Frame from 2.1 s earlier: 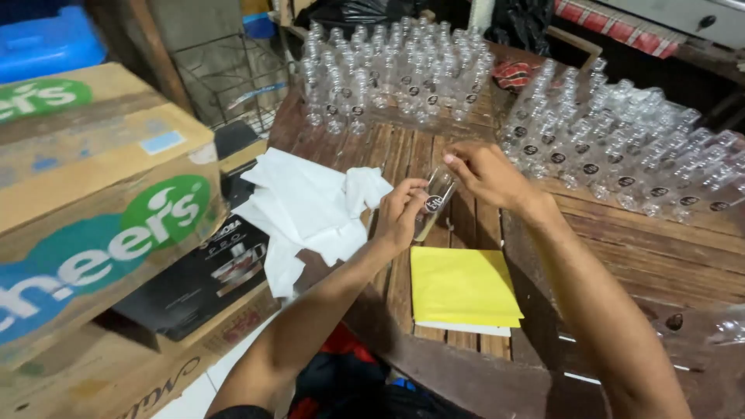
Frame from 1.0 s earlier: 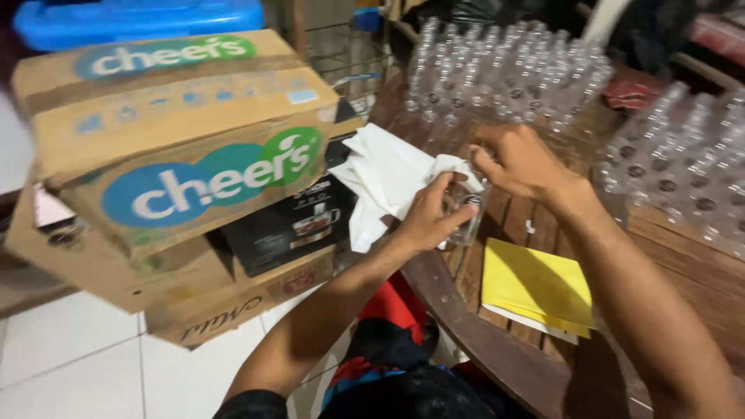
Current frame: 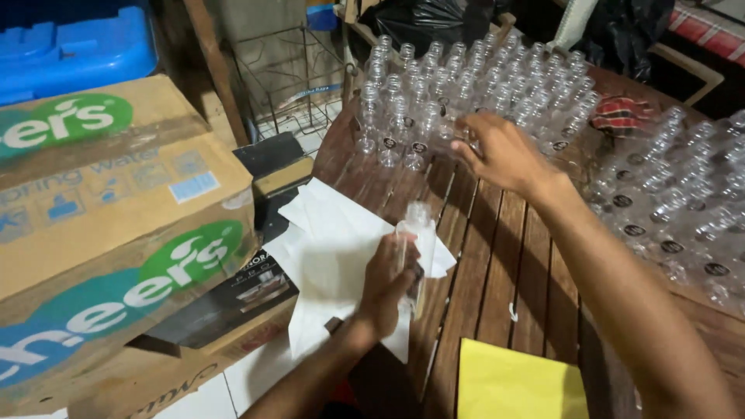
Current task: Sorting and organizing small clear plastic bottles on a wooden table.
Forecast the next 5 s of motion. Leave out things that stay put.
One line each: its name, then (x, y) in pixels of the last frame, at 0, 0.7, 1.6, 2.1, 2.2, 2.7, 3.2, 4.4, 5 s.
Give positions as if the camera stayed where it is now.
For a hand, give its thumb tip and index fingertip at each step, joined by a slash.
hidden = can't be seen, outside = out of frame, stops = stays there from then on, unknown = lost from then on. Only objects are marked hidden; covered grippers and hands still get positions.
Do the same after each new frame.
clear plastic bottle with black sticker: hidden hidden hidden hidden hidden (453, 185) (477, 211) hidden (506, 199)
clear plastic bottle with black sticker: hidden hidden hidden hidden hidden (424, 166) (446, 186) (440, 179) (440, 179)
clear plastic bottle with black sticker: hidden hidden hidden hidden hidden (441, 195) (463, 222) (472, 213) (474, 212)
right hand: (454, 150)/(455, 133) (376, 96)/(378, 65) (371, 104)/(384, 106) (380, 105)/(394, 107) (382, 103)/(394, 109) (436, 143)/(447, 152) (461, 181)/(468, 179) (455, 195)/(464, 163) (488, 91)/(506, 60)

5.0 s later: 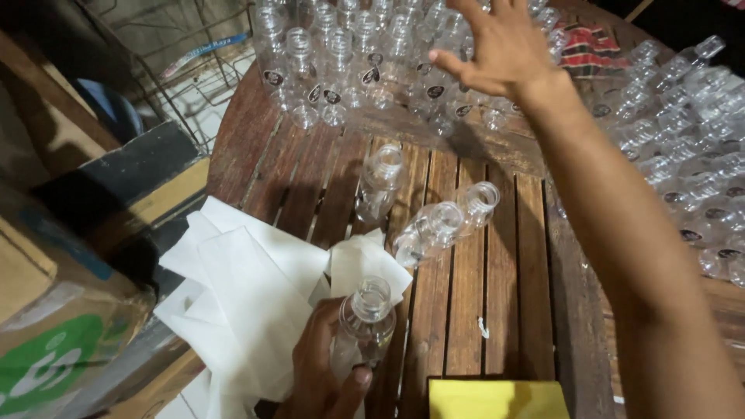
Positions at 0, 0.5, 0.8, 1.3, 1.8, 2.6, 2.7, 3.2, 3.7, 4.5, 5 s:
clear plastic bottle with black sticker: hidden (433, 85) (433, 85) (432, 86) (428, 89) (414, 98) (413, 97) (416, 99) (420, 110) (423, 147) (424, 148)
clear plastic bottle with black sticker: hidden hidden hidden (456, 107) (455, 111) (458, 122) (458, 122) (462, 128) (467, 143) (467, 176) (467, 176)
left hand: (365, 367)/(360, 303) (374, 369)/(358, 302) (377, 350)/(357, 300) (382, 362)/(356, 299) (376, 365)/(358, 295) (366, 363)/(355, 299) (376, 352)/(357, 299) (366, 359)/(356, 298) stops
right hand: (428, 52)/outside (421, 52)/(439, 12) (420, 48)/(439, 16) (420, 47)/(439, 21) (421, 45)/(439, 24) (432, 55)/(446, 50) (430, 55)/(444, 50) (439, 56)/(447, 61) (446, 61)/(455, 73) (440, 104)/(445, 106) (432, 113)/(441, 109)

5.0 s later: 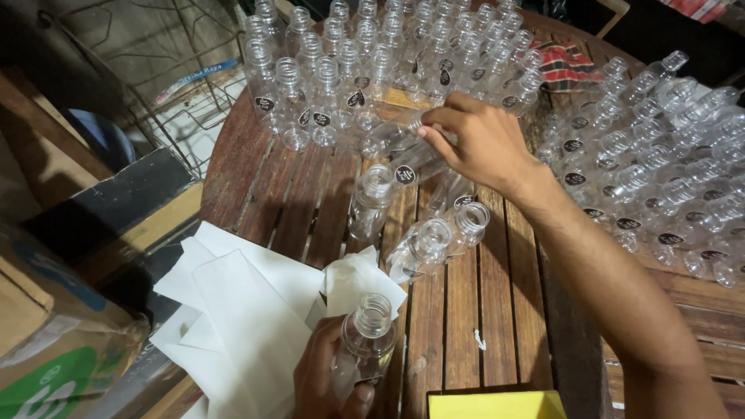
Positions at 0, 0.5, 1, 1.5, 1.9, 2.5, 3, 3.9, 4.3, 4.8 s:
clear plastic bottle with black sticker: (391, 135) (389, 140) (385, 140) (370, 156) (317, 206) stops
clear plastic bottle with black sticker: (413, 168) (416, 167) (412, 166) (412, 164) (408, 154) (413, 170) (412, 181) (417, 190) stops
clear plastic bottle with black sticker: hidden hidden hidden hidden hidden (422, 149) (415, 154) (390, 140) (400, 151) (400, 151)
right hand: (419, 134)/(427, 130) (425, 131)/(427, 118) (421, 130)/(417, 115) (429, 122)/(421, 110) (427, 124)/(422, 107) (459, 137)/(453, 132) (451, 158)/(448, 148) (454, 142)/(460, 137) (470, 145)/(479, 144) (485, 187)/(484, 190)

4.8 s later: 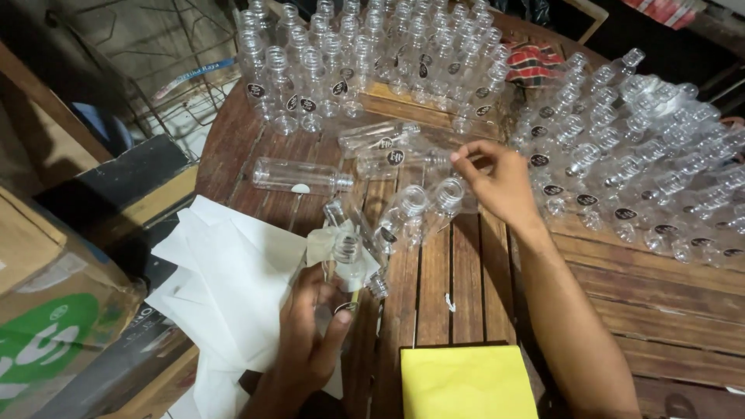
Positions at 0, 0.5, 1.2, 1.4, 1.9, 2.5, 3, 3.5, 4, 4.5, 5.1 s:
clear plastic bottle with black sticker: (343, 283) (343, 281) (340, 284) (335, 291) (368, 287) (414, 248) (397, 256) (416, 271) (430, 286) (425, 279) (434, 280)
clear plastic bottle with black sticker: (436, 211) (436, 211) (436, 211) (436, 211) (436, 211) (432, 234) (437, 237) (473, 256) (488, 253) (472, 242) (474, 242)
clear plastic bottle with black sticker: hidden (407, 165) (518, 204) stops
left hand: (345, 311)/(341, 268) (346, 311)/(334, 275) (343, 307)/(330, 270) (340, 312)/(329, 270) (368, 324)/(370, 261) (399, 262)/(401, 202) (389, 270)/(380, 217) (411, 288)/(395, 234) (431, 302)/(417, 251) (419, 289)/(413, 234) (431, 292)/(422, 239)
right hand: (452, 160)/(452, 164) (431, 195)/(427, 192) (477, 182)/(468, 175) (478, 200)/(464, 193) (490, 218)/(477, 189) (469, 241)/(458, 200) (465, 250)/(454, 217) (531, 228)/(504, 198) (522, 205)/(500, 200) (485, 229)/(506, 211) (490, 205)/(496, 201)

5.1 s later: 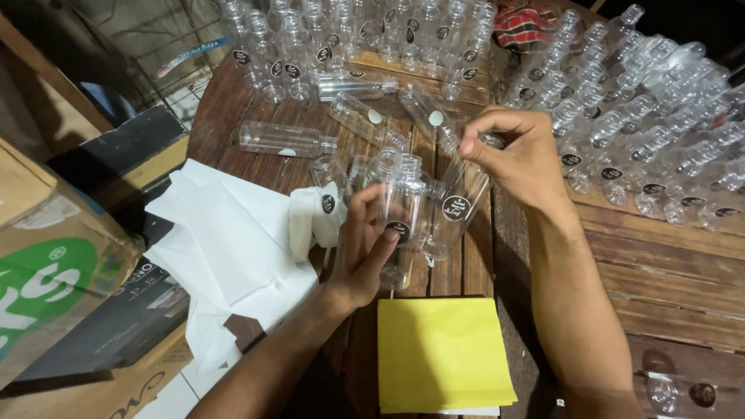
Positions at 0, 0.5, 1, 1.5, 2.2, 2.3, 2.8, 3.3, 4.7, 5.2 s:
clear plastic bottle with black sticker: (458, 203) (461, 210) (455, 215) (444, 224) stops
left hand: (392, 231)/(391, 188) (395, 233)/(391, 190) (378, 227)/(388, 194) (374, 228)/(384, 194) (376, 230)/(398, 203) (376, 230)/(398, 196) (375, 234)/(384, 197) (376, 231)/(386, 192) (378, 234)/(389, 191) (380, 231)/(382, 190)
right hand: (451, 148)/(461, 147) (473, 171)/(460, 158) (474, 162)/(463, 151) (451, 175)/(440, 159) (449, 183)/(437, 165) stops

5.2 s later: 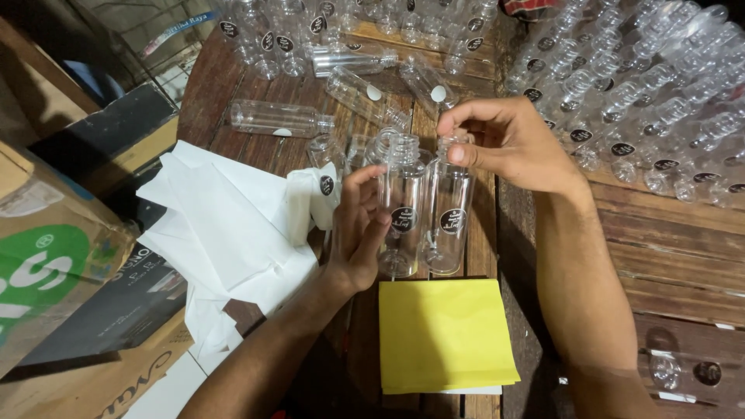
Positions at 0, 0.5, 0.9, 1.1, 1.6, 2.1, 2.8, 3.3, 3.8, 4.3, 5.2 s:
clear plastic bottle with black sticker: (400, 211) (400, 211) (400, 211) (400, 211) (384, 195) (346, 173) (393, 202) stops
left hand: (379, 214)/(382, 170) (380, 214)/(382, 169) (381, 212)/(384, 165) (380, 211)/(384, 166) (365, 205)/(361, 151) (321, 188)/(316, 133) (367, 210)/(373, 160) stops

